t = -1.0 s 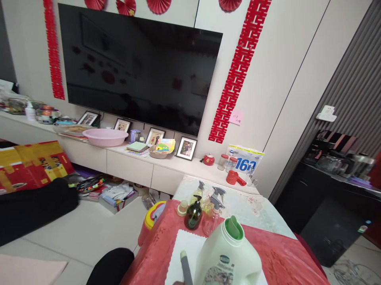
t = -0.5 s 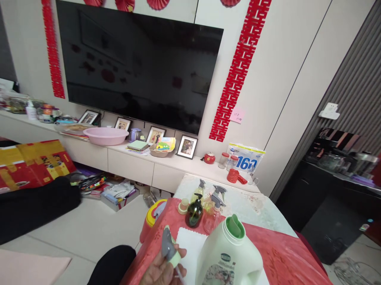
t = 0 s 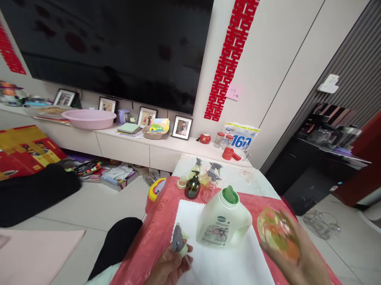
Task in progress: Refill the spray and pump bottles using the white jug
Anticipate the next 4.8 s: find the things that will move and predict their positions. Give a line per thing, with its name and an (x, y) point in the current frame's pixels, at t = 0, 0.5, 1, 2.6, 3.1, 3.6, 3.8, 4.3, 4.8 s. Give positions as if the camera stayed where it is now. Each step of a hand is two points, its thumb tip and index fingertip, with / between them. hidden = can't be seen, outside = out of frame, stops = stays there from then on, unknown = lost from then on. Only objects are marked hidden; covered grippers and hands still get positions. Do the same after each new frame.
clear yellow spray bottle: (278, 235) (257, 200) (251, 196) (246, 193) (245, 193) (245, 191) (245, 190) (249, 186) (251, 186)
left hand: (182, 252)/(184, 241) (182, 252)/(185, 242) (183, 252)/(186, 242) (173, 203)/(178, 198) (179, 233)/(184, 226) unknown
right hand: (265, 237)/(278, 212) (259, 204)/(259, 184) (263, 204)/(254, 181) (262, 200)/(246, 180) (263, 200)/(243, 180) (262, 199)/(241, 180) (257, 195)/(240, 180) stops

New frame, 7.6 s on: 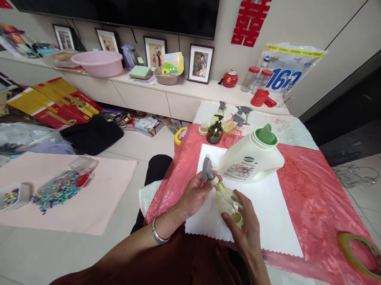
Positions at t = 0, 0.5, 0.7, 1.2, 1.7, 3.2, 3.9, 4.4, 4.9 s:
clear yellow spray bottle: (229, 205) (229, 207) (228, 207) (225, 210) (221, 220) (214, 219) (215, 149) stops
grey and pale green trigger spray head: (208, 170) (212, 173) (213, 174) (215, 175) (217, 178) (209, 179) (220, 135) stops
left hand: (215, 184)/(216, 174) (218, 187)/(220, 179) (219, 189)/(221, 179) (220, 190)/(224, 183) (221, 196)/(223, 187) (218, 204)/(218, 188) (221, 144)/(221, 135) (222, 148)/(219, 135) (202, 172)/(205, 161)
right hand: (225, 211)/(235, 192) (226, 213)/(235, 193) (225, 213)/(234, 193) (226, 213)/(231, 193) (234, 216)/(221, 201) (230, 205)/(210, 202) (239, 222)/(225, 206) unknown

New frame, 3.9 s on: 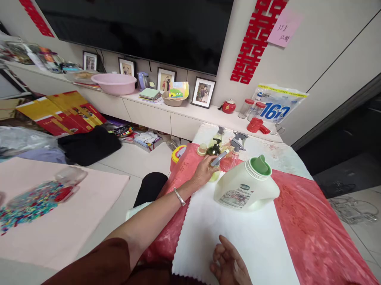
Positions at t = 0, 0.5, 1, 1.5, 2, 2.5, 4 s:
white jug with green spout: (245, 187) (245, 187) (245, 187) (248, 188) (271, 193) (272, 189) (271, 189)
left hand: (219, 168)/(219, 158) (220, 171)/(217, 158) (198, 196)/(201, 184) (196, 216)/(205, 206) (196, 216)/(206, 208) (195, 217)/(206, 209) (201, 202)/(196, 224)

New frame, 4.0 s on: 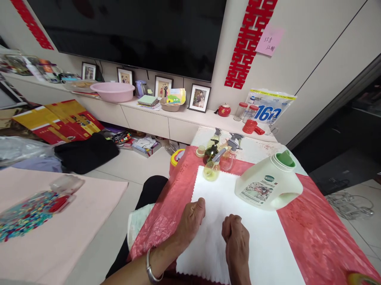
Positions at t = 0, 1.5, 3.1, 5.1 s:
clear yellow spray bottle: (211, 171) (210, 171) (214, 211) hidden
grey and pale green trigger spray head: (218, 155) (218, 154) (220, 197) (214, 203)
left hand: (202, 197)/(198, 220) (213, 178)/(204, 159) (219, 210)/(220, 206) unknown
right hand: (235, 214)/(230, 237) (236, 216)/(229, 240) (214, 200)/(217, 197) (218, 208)/(213, 195)

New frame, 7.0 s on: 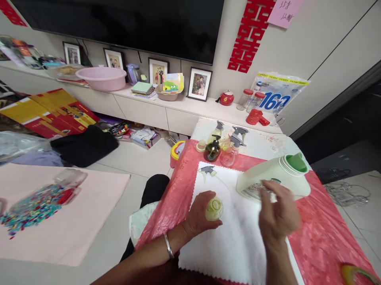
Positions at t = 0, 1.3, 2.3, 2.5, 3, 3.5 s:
white jug with green spout: (273, 179) (294, 205) (287, 234) (280, 232) (278, 228) (276, 226)
right hand: (261, 189)/(261, 182) (315, 213)/(319, 206) (314, 240)/(308, 224) (308, 237)/(300, 219) (306, 235)/(300, 218) (306, 233)/(298, 215)

